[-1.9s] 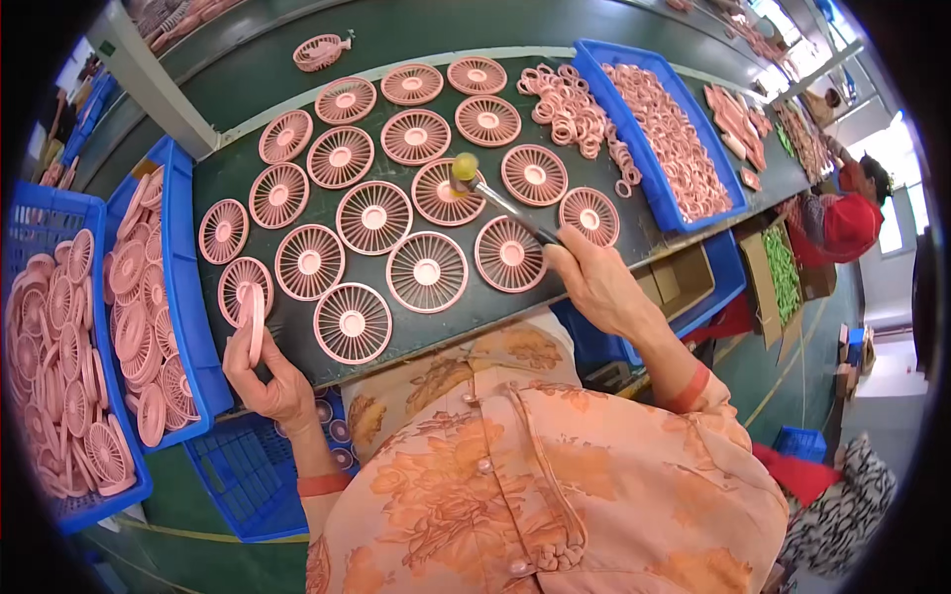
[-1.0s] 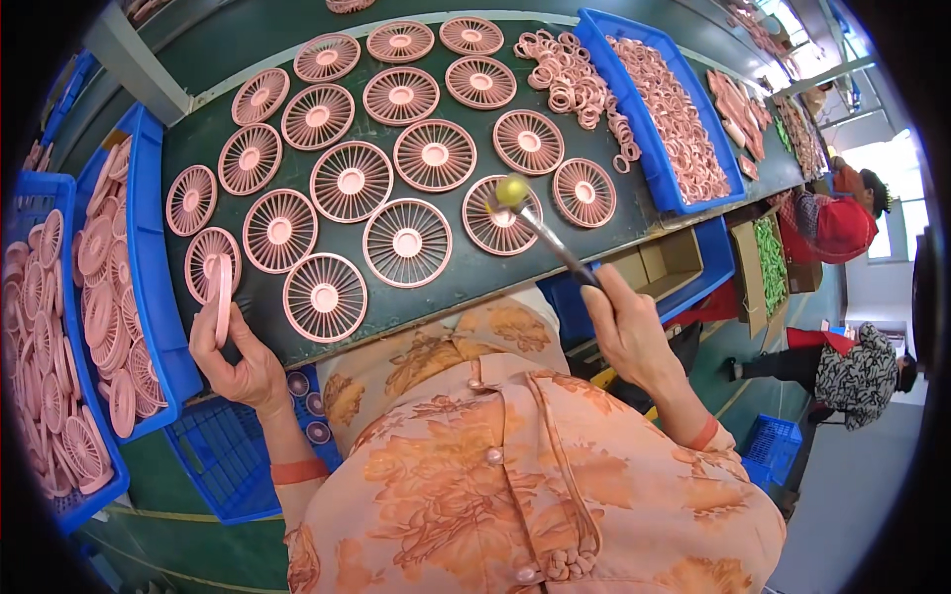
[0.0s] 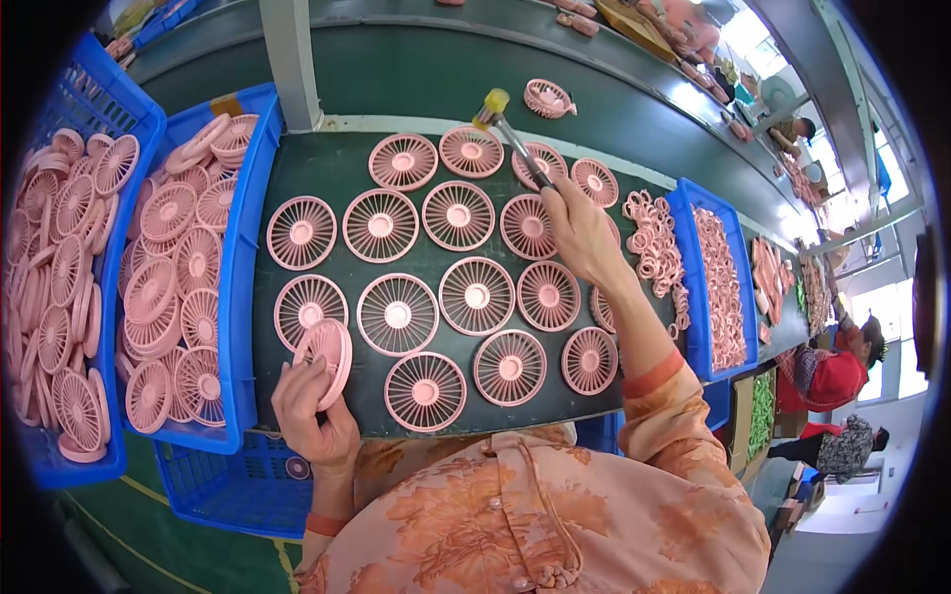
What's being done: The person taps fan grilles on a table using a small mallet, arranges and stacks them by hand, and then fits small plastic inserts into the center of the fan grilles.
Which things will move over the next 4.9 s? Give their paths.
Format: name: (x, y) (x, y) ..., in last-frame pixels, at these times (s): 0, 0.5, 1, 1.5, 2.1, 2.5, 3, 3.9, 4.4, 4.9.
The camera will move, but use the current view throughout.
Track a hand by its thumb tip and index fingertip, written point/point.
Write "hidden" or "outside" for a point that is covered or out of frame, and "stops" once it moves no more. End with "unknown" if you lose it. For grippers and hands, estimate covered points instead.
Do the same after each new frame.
small yellow-headed mallet: (523, 151) (503, 241) (516, 255) (528, 305) (559, 336) (568, 389) (498, 250) (453, 174) (432, 248) (429, 220)
left hand: (332, 376)/(324, 372) (336, 378)/(325, 376) (332, 371)/(322, 366) (329, 371)/(321, 365) (326, 367)/(316, 361) (328, 360)/(318, 354) (329, 374)/(325, 370) stops
right hand: (549, 194)/(550, 196) (549, 279)/(551, 281) (565, 314)/(567, 316) (569, 353)/(572, 352) (590, 392)/(589, 383) (595, 430)/(598, 425) (536, 299)/(535, 314) (482, 200)/(495, 210) (473, 283)/(486, 285) (469, 270)/(479, 270)

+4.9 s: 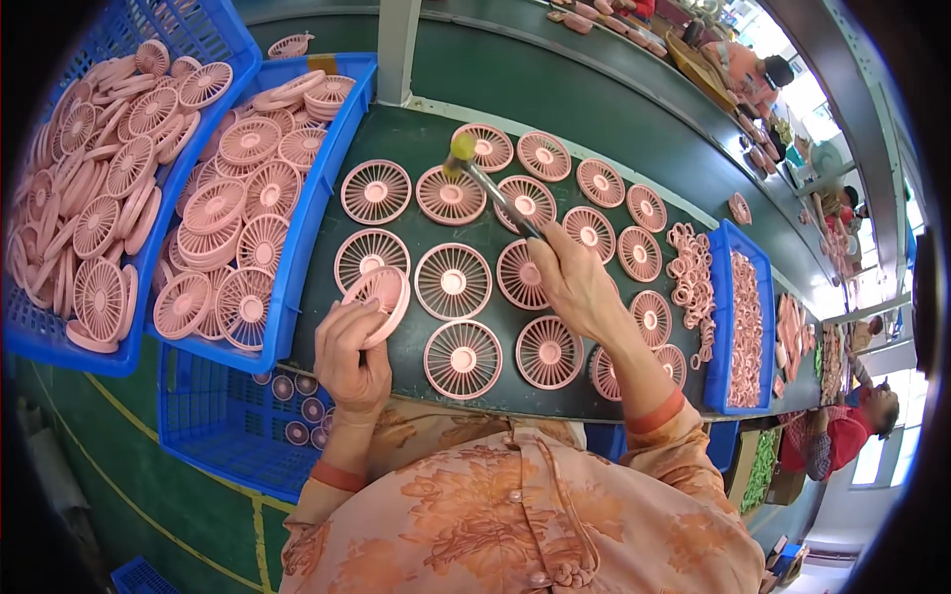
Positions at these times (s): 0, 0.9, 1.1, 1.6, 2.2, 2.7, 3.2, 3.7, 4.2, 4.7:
small yellow-headed mallet: (501, 199) (509, 296) (543, 360) (532, 349) (421, 202) (417, 215) (411, 278) (438, 356) (432, 351) (671, 285)
pink fan grille: (376, 306) (379, 300) (370, 304) (377, 300) (378, 303) (379, 316) (373, 347) (375, 345) (371, 347) (361, 321)
left hand: (382, 320)/(376, 312) (384, 312)/(378, 307) (374, 316)/(367, 310) (378, 313)/(376, 305) (379, 321)/(380, 317) (382, 334)/(379, 329) (387, 370)/(382, 354) (409, 367)/(341, 318) (399, 362)/(336, 319) (378, 338)/(336, 294)
right hand: (529, 251)/(537, 255) (550, 341)/(561, 341) (578, 403)/(574, 397) (570, 391)/(573, 386) (456, 241)/(462, 235) (458, 262)/(470, 264) (459, 316)/(466, 305) (490, 389)/(496, 382) (484, 394)/(488, 382) (672, 345)/(676, 336)

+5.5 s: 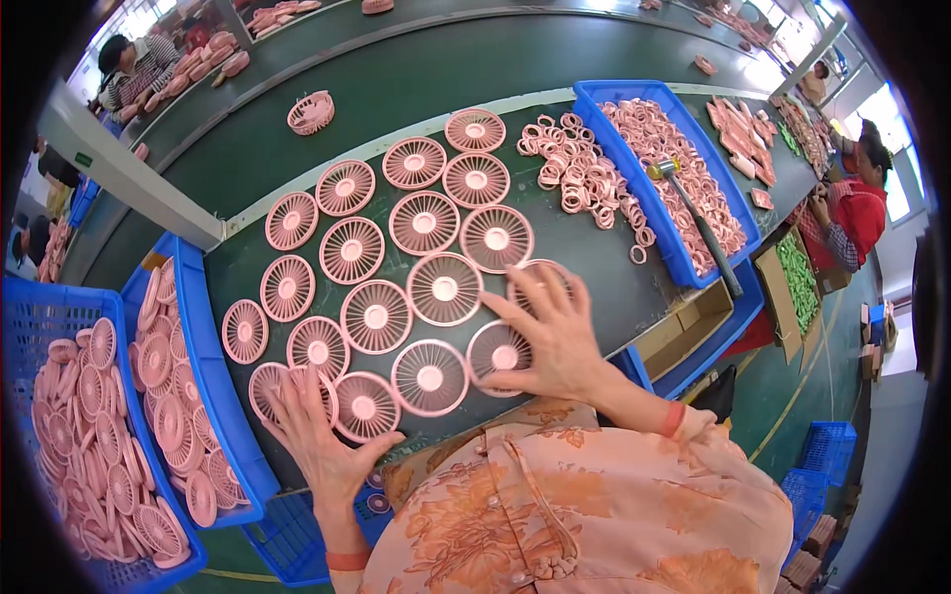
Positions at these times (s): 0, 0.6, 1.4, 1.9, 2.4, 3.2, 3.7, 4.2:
pink fan grille: (245, 331) (245, 331) (250, 246) (261, 158) hidden hidden hidden hidden
stack of pink fan grilles: hidden hidden hidden hidden (148, 307) (158, 297) (141, 279) (179, 263)
left hand: (401, 437)/(307, 370) (394, 184)/(332, 138) (323, 234)/(287, 210) (335, 183)/(314, 146) (169, 340)/(140, 320) (163, 285)/(143, 302) (144, 278)/(121, 281) (179, 258)/(186, 263)
right hand: (488, 381)/(489, 297) (411, 105)/(421, 80) (437, 95)/(437, 77) (428, 134)/(436, 110) (436, 122)/(448, 102) (440, 140)/(453, 121) stops

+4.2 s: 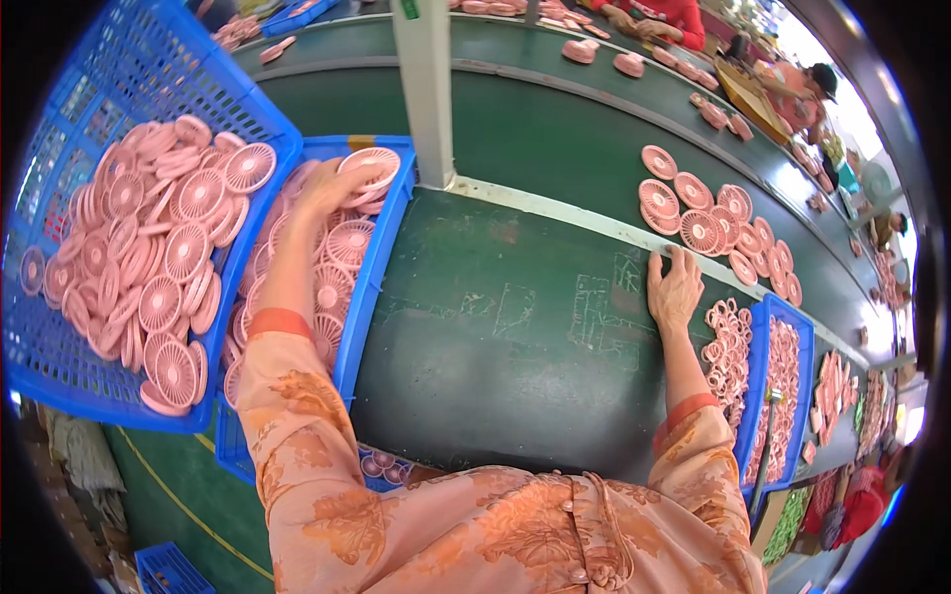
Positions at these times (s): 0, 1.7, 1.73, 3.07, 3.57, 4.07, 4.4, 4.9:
stack of pink fan grilles: (369, 169) (489, 291) (488, 292) (494, 282) stops
stack of pink fan grilles: hidden (335, 203) (335, 203) (326, 199) (296, 233) (304, 233) (293, 244) (328, 223)
left hand: (381, 169)/(375, 174) (503, 306)/(480, 239) (502, 303)/(478, 234) (335, 214)/(329, 183) (309, 245)/(280, 197) (307, 244)/(261, 208) (298, 255)/(253, 266) (339, 225)/(295, 200)

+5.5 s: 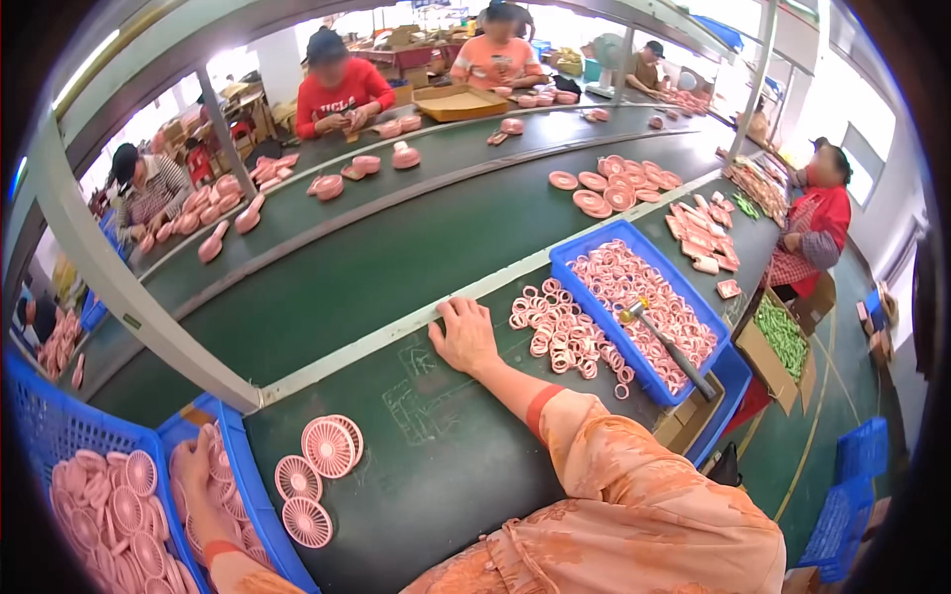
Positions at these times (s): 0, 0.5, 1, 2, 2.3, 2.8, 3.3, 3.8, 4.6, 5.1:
stack of pink fan grilles: (212, 453) (221, 427) (222, 437) (182, 430) (228, 403) (403, 415) stops
stack of pink fan grilles: hidden hidden hidden hidden hidden (218, 531) (222, 534) (229, 531) (257, 555) (235, 476)
left hand: (202, 427)/(201, 443) (228, 435)/(211, 431) (238, 458)/(209, 429) (188, 434)/(166, 422) (234, 418)/(201, 397) (391, 434)/(359, 403) (259, 565)/(227, 521) (226, 529)/(215, 509) (265, 573)/(230, 527) (223, 472)/(204, 461)
right hand: (432, 325)/(441, 308) (443, 321)/(453, 305) (441, 321)/(450, 305) (443, 321)/(453, 304) (446, 317)/(455, 306) (450, 311)/(459, 295) stops

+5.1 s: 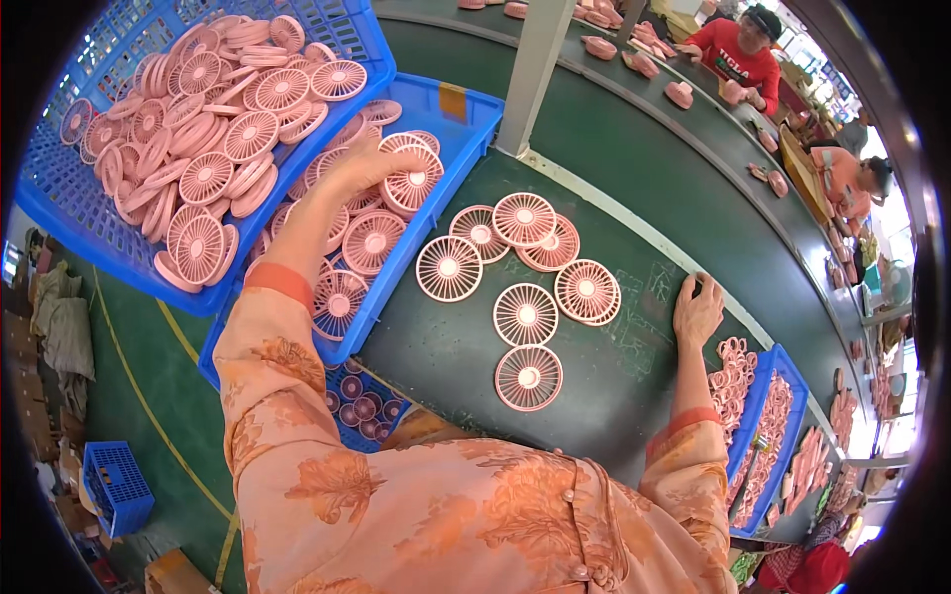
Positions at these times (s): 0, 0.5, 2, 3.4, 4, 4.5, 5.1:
stack of pink fan grilles: (409, 172) (395, 132) (521, 268) stops
stack of pink fan grilles: hidden hidden (360, 170) (371, 172) (354, 162) (350, 216) (357, 211)
left hand: (417, 158)/(397, 135) (404, 125)/(396, 113) (360, 149)/(340, 140) (383, 162)/(364, 153) (369, 156)/(353, 138) (363, 213)/(329, 175) (361, 210)/(329, 178)

